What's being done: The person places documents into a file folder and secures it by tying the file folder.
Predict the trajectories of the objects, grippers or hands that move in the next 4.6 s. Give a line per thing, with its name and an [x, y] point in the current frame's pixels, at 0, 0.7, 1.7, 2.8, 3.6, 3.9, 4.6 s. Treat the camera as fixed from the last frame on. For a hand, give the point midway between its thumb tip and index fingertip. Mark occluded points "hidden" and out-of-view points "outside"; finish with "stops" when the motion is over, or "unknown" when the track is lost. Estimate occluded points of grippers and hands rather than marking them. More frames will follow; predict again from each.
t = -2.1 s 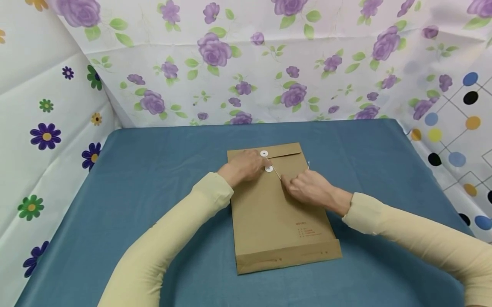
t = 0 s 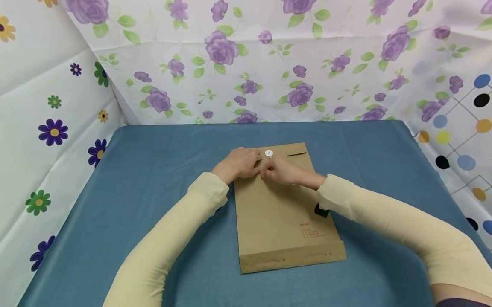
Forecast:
white envelope closure string: [263, 173] [266, 160] [269, 159] [269, 159] [272, 159] stops
right hand: [259, 174] [259, 155] [259, 150] [264, 149] [278, 155] [279, 163] [279, 173]

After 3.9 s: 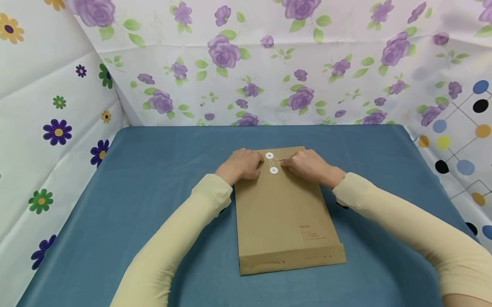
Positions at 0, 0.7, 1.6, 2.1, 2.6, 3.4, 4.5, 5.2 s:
right hand: [280, 165] [280, 175] [273, 180] [266, 171] [266, 165] [275, 164] [280, 177] [277, 184]

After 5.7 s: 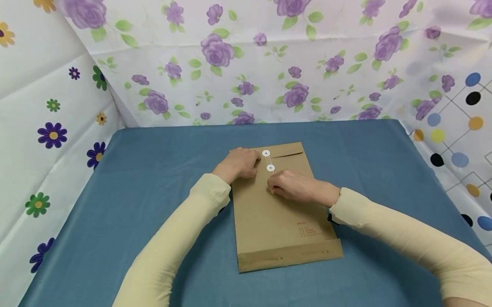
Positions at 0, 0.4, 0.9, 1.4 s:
right hand: [270, 190] [273, 193] [280, 190] [279, 191]

